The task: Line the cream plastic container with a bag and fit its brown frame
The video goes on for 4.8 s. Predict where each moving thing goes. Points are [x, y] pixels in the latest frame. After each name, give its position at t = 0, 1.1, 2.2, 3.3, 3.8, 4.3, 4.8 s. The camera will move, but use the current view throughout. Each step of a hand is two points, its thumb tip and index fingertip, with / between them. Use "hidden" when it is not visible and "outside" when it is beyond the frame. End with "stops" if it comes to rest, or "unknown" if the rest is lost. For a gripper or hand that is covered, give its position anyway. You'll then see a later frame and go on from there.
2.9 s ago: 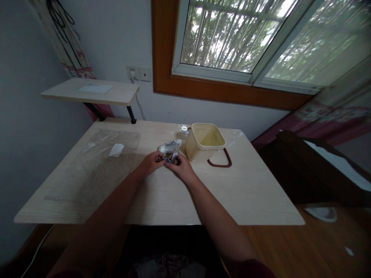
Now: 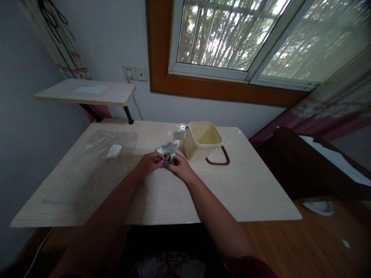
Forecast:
left hand: [165, 162]/[164, 160] [167, 167]/[166, 158] [160, 155]/[158, 155] [155, 149]/[154, 151] [159, 154]/[157, 158] [155, 151]/[154, 155] [153, 146]/[155, 151]
right hand: [165, 164]/[166, 161] [168, 161]/[170, 159] [174, 158]/[178, 160] [172, 156]/[175, 154] [161, 164]/[159, 164] stops

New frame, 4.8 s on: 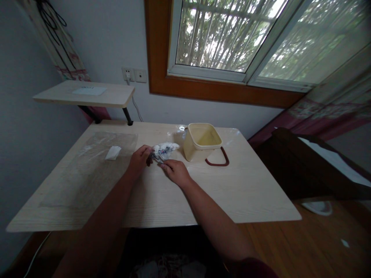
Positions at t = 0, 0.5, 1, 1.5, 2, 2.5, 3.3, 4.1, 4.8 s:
left hand: [152, 147]/[154, 152] [152, 148]/[154, 146] [160, 156]/[157, 149] [158, 153]/[157, 154] [159, 154]/[157, 154] [161, 157]/[160, 159] [155, 153]/[156, 155] [147, 146]/[151, 146] [153, 151]/[157, 147]

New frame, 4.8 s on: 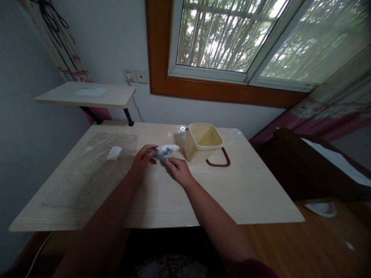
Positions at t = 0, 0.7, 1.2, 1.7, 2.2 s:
left hand: [154, 152]/[157, 148] [154, 157]/[154, 156] [163, 161]/[164, 156] [162, 158]/[160, 157] [161, 160]/[161, 160]
right hand: [165, 162]/[164, 166] [166, 162]/[164, 166] [165, 162]/[164, 166] [165, 163]/[165, 158] [163, 166]/[163, 163]

